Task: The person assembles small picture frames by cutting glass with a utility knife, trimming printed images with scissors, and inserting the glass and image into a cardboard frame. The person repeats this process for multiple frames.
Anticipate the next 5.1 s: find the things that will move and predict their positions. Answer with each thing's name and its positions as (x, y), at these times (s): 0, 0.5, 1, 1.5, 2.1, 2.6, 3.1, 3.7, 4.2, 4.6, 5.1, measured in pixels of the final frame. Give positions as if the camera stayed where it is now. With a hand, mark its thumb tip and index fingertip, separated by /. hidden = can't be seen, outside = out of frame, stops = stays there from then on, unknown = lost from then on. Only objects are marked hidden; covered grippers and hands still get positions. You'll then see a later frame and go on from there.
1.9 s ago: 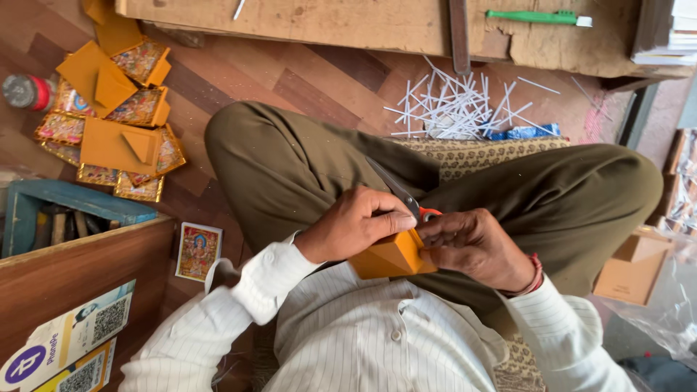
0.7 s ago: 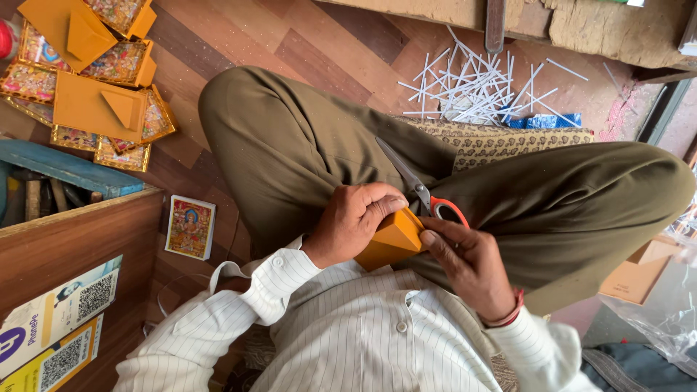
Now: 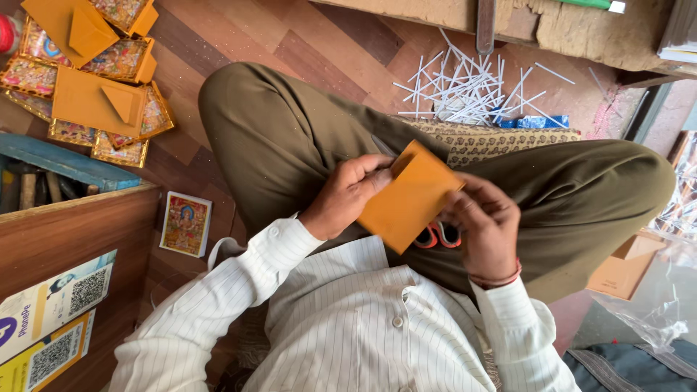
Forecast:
orange picture frame with gold border: (411, 196) (419, 170) (433, 165) (453, 180) (426, 229) (412, 248) (411, 244) (410, 254) (410, 263) (409, 254) (407, 251)
left hand: (386, 177)/(399, 166) (390, 171)/(399, 158) (402, 163)/(408, 151) (408, 165)/(416, 146) (416, 194)/(421, 187) (414, 210)/(416, 201) (413, 206)/(417, 198) (409, 209)/(411, 207) (414, 217)/(411, 216) (402, 213)/(409, 206) (404, 217)/(409, 204)
right hand: (455, 195)/(449, 180) (427, 198)/(426, 193) (408, 209)/(410, 199) (491, 192)/(484, 159) (466, 212)/(457, 182) (438, 215)/(433, 205) (437, 209)/(431, 199) (433, 217)/(425, 206) (432, 227)/(430, 216) (438, 223)/(429, 207) (431, 219)/(425, 203)

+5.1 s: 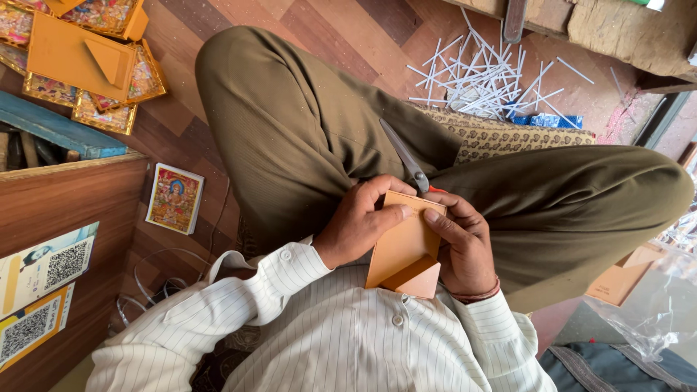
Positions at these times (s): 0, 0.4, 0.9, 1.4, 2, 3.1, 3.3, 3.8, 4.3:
orange picture frame with gold border: (406, 244) (406, 253) (409, 211) (421, 183) (427, 155) outside outside (31, 18) (31, 18)
left hand: (406, 210)/(411, 196) (410, 217)/(412, 208) (394, 171)/(405, 163) (396, 176)/(395, 174) (377, 118)/(416, 129) outside (36, 1)/(45, 6) outside outside
right hand: (432, 213)/(427, 196) (433, 221)/(429, 208) (447, 224)/(426, 203) (435, 221)/(439, 188) (484, 176)/(480, 141) (482, 144)/(490, 114) (485, 169)/(498, 137) (446, 228)/(455, 197) (669, 113)/(695, 101)

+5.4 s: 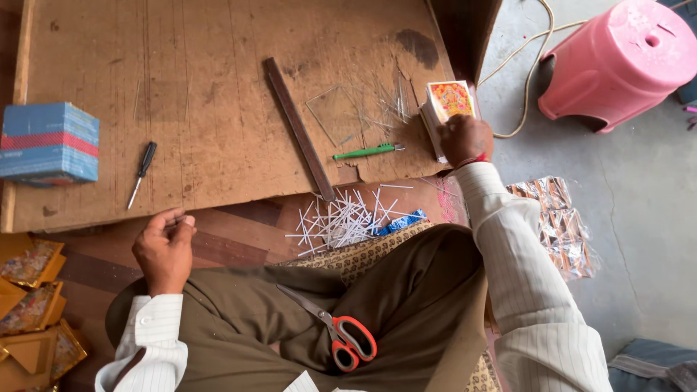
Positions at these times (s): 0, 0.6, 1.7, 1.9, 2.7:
orange-handled scissors: (328, 320) (328, 320) (365, 324) (362, 310) (362, 303)
colorful printed deity picture: (452, 106) (321, 224) (282, 228) (295, 227) (312, 236)
left hand: (187, 219)/(180, 212) (329, 243)/(339, 235) (298, 241)/(302, 229) (311, 245)/(315, 231) (326, 250)/(330, 236)
right hand: (442, 127)/(445, 130) (346, 263)/(340, 255) (378, 332)/(372, 337) (383, 346)/(360, 306) (370, 341)/(359, 299)

